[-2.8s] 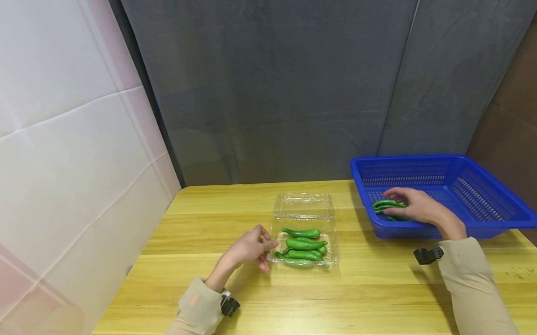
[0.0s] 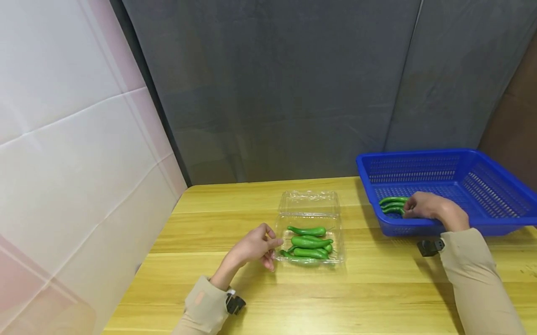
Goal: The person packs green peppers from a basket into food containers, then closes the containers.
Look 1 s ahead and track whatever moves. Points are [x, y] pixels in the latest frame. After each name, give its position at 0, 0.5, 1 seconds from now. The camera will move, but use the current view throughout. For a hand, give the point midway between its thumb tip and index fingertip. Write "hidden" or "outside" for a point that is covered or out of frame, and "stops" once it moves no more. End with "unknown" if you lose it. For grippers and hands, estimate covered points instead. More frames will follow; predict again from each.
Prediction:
green pepper: hidden [409, 203] [400, 193]

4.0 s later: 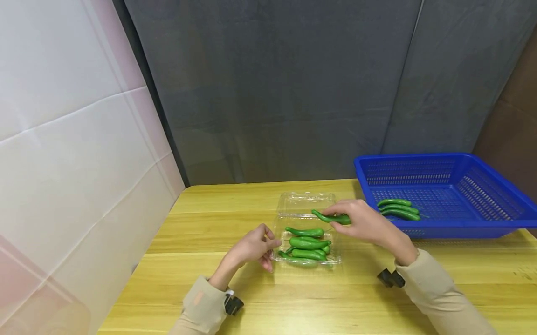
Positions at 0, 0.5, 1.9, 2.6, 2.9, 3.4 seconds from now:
green pepper: [332, 219] [324, 225] [308, 236] [308, 235] [309, 236] [312, 235]
right hand: [315, 218] [307, 226] [296, 236] [297, 233] [300, 228] [314, 208]

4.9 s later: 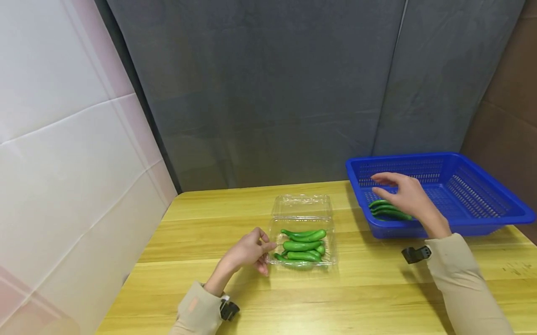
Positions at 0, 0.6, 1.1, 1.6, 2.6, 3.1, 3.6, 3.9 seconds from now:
right hand: [359, 184] [368, 191] [372, 196] [374, 205] unknown

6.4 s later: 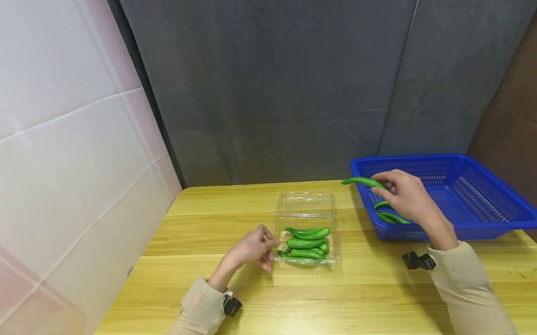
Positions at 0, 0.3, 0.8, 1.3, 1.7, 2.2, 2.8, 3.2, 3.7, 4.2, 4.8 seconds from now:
green pepper: [367, 181] [361, 183] [352, 187] [338, 195] [330, 201] [320, 210] [313, 221] [310, 227] [308, 229] stops
right hand: [359, 186] [353, 187] [344, 190] [332, 195] [324, 201] [316, 209] [308, 221] [305, 226] stops

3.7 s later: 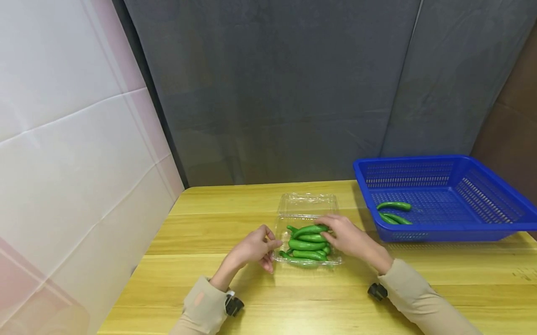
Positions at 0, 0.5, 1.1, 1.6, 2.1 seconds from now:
right hand: [305, 227] [305, 226] [306, 225] [314, 213] [326, 201]

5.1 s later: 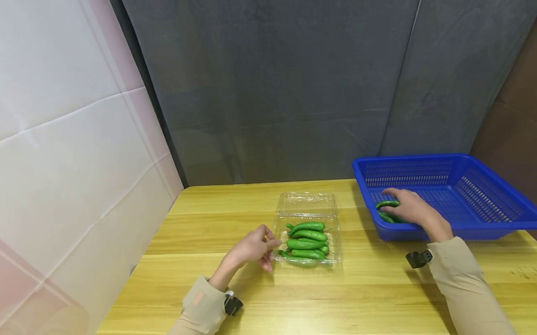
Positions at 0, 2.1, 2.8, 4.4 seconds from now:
green pepper: [393, 218] [387, 216] [386, 203] [375, 185]
right hand: [368, 201] [380, 218] [377, 204] [367, 184]

